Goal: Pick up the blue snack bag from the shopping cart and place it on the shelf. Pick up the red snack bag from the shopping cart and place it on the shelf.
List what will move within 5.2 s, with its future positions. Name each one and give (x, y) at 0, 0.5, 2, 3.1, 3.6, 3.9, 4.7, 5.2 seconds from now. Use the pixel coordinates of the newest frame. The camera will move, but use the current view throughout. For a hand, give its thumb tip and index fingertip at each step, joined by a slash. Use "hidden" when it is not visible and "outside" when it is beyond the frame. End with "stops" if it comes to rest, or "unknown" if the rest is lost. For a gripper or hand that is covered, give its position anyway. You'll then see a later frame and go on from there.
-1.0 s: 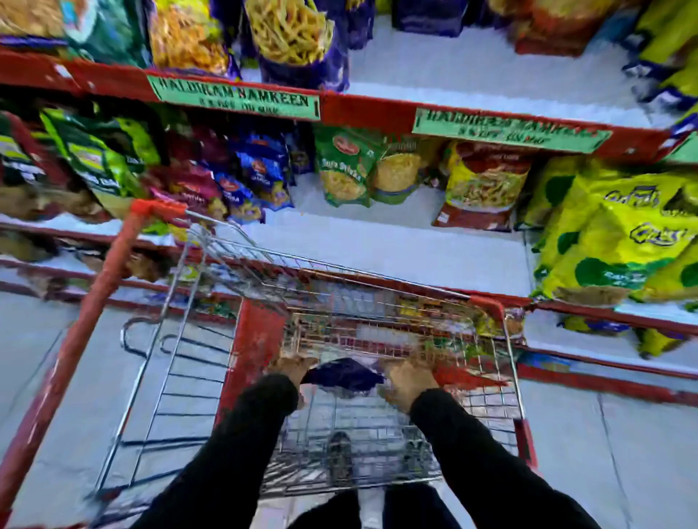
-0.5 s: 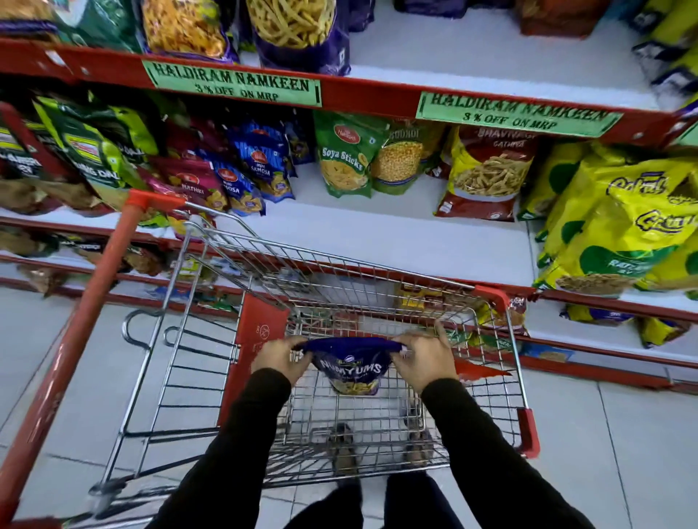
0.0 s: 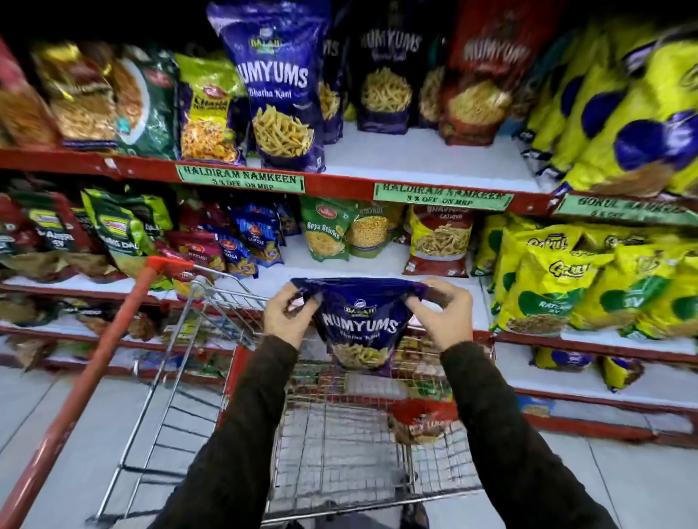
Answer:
blue Numyums snack bag: (360, 324) (407, 147) (384, 95) stops
red Numyums snack bag: (423, 420) (423, 420) (423, 420) (423, 420) (432, 392) (454, 371) (584, 131) (539, 71)
left hand: (319, 299)/(315, 292) (364, 76)/(346, 80) (351, 101)/(331, 118) (372, 409)/(371, 391) (386, 407)/(386, 401) (401, 364)/(389, 362) (499, 102)/(502, 102) (482, 54)/(480, 51)
right hand: (407, 299)/(411, 295) (477, 75)/(476, 86) (413, 114)/(402, 119) (471, 400)/(464, 393) (457, 403)/(451, 400) (470, 380)/(473, 371) (607, 102)/(599, 98) (564, 51)/(563, 51)

